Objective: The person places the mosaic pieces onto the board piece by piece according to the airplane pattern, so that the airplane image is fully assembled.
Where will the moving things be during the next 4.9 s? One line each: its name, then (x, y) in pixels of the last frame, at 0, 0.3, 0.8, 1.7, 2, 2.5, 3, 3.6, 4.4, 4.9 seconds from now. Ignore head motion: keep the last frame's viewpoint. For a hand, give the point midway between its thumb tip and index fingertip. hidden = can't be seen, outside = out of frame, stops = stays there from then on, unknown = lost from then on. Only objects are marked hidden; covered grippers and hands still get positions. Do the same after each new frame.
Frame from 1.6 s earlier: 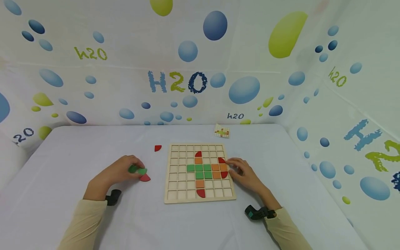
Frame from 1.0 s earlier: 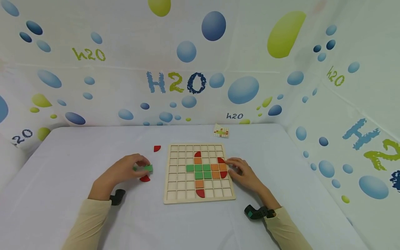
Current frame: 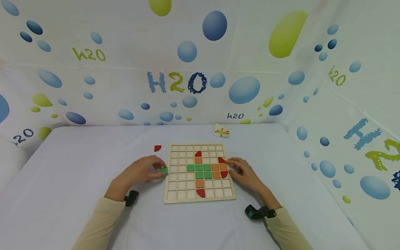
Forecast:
green square mosaic tile: (164, 170) (168, 172) (175, 171) (188, 175) stops
left hand: (159, 172) (163, 173) (171, 173) (185, 177) (185, 177) (185, 177) (173, 172) (154, 170) (137, 168) (130, 173)

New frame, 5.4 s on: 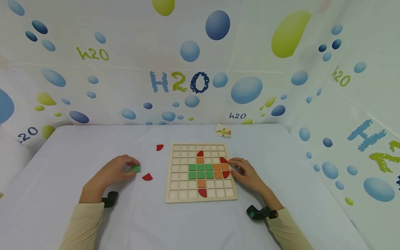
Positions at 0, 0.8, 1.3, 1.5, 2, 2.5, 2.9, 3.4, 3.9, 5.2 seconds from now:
green square mosaic tile: (136, 169) (151, 169) (159, 172) (161, 172) (168, 173) (175, 175) (181, 176) (184, 176) stops
left hand: (132, 171) (147, 170) (154, 174) (156, 175) (163, 176) (171, 177) (176, 178) (177, 178) (175, 174) (158, 154)

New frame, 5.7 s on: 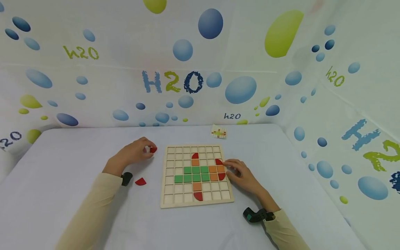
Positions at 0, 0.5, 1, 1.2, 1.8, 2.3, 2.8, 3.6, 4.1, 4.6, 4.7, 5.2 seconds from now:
red quarter-circle mosaic tile: (153, 149) (152, 153) (150, 154) (150, 154) (150, 157) (153, 158) (161, 160) (172, 165) (178, 169) (180, 171) stops
left hand: (149, 153) (148, 155) (147, 156) (147, 157) (148, 159) (151, 160) (159, 163) (171, 168) (175, 171) (176, 172) (176, 172) (173, 171)

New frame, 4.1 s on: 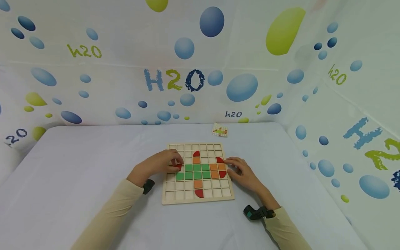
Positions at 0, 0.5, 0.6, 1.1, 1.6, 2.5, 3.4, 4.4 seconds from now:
red quarter-circle mosaic tile: (143, 179) (143, 179) (143, 179) (143, 179) (143, 179) hidden (145, 174) (159, 172)
left hand: (176, 168) (178, 169) (178, 169) (175, 168) (165, 166) (146, 177) (144, 176) (157, 173)

